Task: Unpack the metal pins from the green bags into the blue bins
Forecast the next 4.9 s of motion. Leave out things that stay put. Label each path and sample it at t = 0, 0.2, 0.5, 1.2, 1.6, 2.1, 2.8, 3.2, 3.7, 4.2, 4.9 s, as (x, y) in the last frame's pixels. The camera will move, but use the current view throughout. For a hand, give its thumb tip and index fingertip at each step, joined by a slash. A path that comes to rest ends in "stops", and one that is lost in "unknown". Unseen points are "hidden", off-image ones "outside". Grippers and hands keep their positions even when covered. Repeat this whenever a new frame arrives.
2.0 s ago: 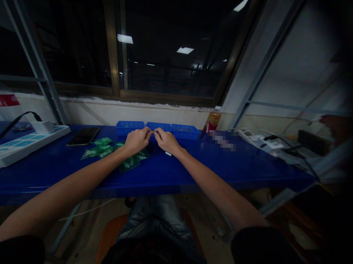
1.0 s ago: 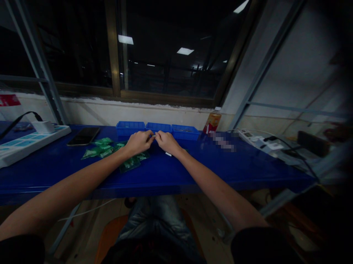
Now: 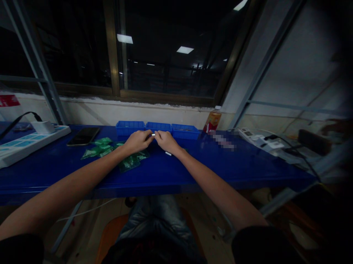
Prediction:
right hand: (155, 132)/(156, 139) (155, 131)/(154, 137) (156, 133)/(154, 132) (157, 132)/(156, 137) (155, 133)/(155, 133) (157, 133)/(156, 132) (156, 132)/(155, 135) stops

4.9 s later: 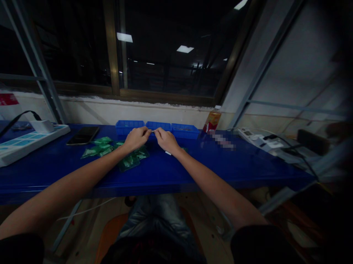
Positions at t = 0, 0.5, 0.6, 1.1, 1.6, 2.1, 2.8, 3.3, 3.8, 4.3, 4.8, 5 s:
small metal pin: (168, 153) (168, 153) (168, 153) (168, 153) (168, 153) (169, 153) (160, 152) (153, 137) (151, 137) (153, 136) stops
left hand: (152, 131)/(150, 134) (155, 135)/(154, 135) (154, 137)/(155, 132) (152, 136)/(151, 135) (152, 135)/(148, 141) (163, 156)/(169, 153) (158, 151)/(159, 151) (151, 137)/(150, 139) (151, 134)/(149, 141) (154, 137)/(154, 136) (155, 134)/(151, 141) (154, 133)/(150, 141)
right hand: (155, 131)/(154, 134) (156, 131)/(156, 135) (157, 130)/(156, 136) (154, 134)/(154, 137) (159, 131)/(159, 131) (170, 130)/(172, 129) (164, 130)/(165, 130) (154, 141)/(152, 136) (154, 138)/(153, 136) (155, 132)/(155, 136) (155, 139)/(154, 135) (154, 138)/(154, 135)

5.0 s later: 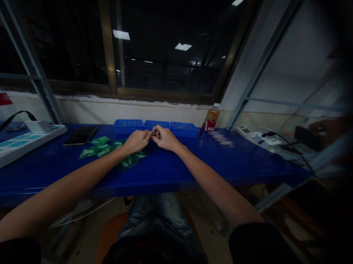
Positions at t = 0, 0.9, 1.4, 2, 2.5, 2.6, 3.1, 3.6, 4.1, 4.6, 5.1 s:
left hand: (153, 132)/(149, 140) (150, 130)/(149, 133) (150, 131)/(148, 137) (151, 132)/(151, 131) (151, 130)/(151, 131) (152, 131)/(152, 130) (150, 128)/(150, 131) (152, 131)/(152, 128) (151, 130)/(151, 131) (150, 130)/(150, 130) (152, 132)/(153, 127)
right hand: (153, 137)/(152, 133) (152, 133)/(152, 131) (151, 134)/(151, 135) (154, 130)/(154, 133) (154, 129)/(154, 132) (155, 128)/(155, 133) (153, 132)/(152, 127) (155, 128)/(154, 133) (154, 131)/(153, 131) (152, 132)/(152, 128) (155, 128)/(155, 133)

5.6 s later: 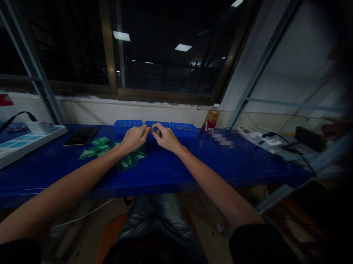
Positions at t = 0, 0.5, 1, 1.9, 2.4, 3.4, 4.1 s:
left hand: (149, 129)/(148, 133) (150, 129)/(150, 129) (151, 131)/(148, 135) (157, 150)/(156, 146) (157, 151)/(156, 146) (155, 149)/(158, 142) (155, 147)/(158, 141)
right hand: (153, 133)/(151, 129) (154, 129)/(154, 135) (154, 130)/(153, 133) (164, 125)/(166, 125) (159, 127)/(158, 138) (172, 130)/(169, 127) (168, 133)/(168, 123)

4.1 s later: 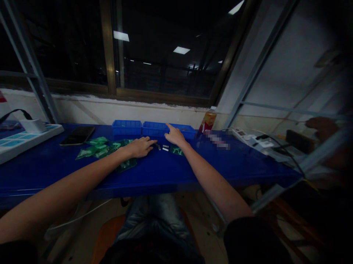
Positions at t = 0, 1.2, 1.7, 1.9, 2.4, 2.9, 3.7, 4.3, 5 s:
small metal pin: (154, 145) (151, 135) (151, 135) (152, 134) (152, 134) (151, 131) stops
left hand: (154, 147)/(157, 142) (150, 138)/(152, 136) (150, 136)/(151, 134) (150, 136)/(152, 133) (149, 136)/(152, 133) (150, 133)/(150, 132) (150, 133)/(151, 131) stops
right hand: (167, 134)/(166, 124) (152, 135)/(153, 138) (152, 136)/(153, 139) (153, 136)/(153, 139) (153, 136)/(152, 139) (153, 137)/(151, 132) (152, 134)/(152, 131) (154, 130)/(154, 134) (154, 131)/(152, 133)

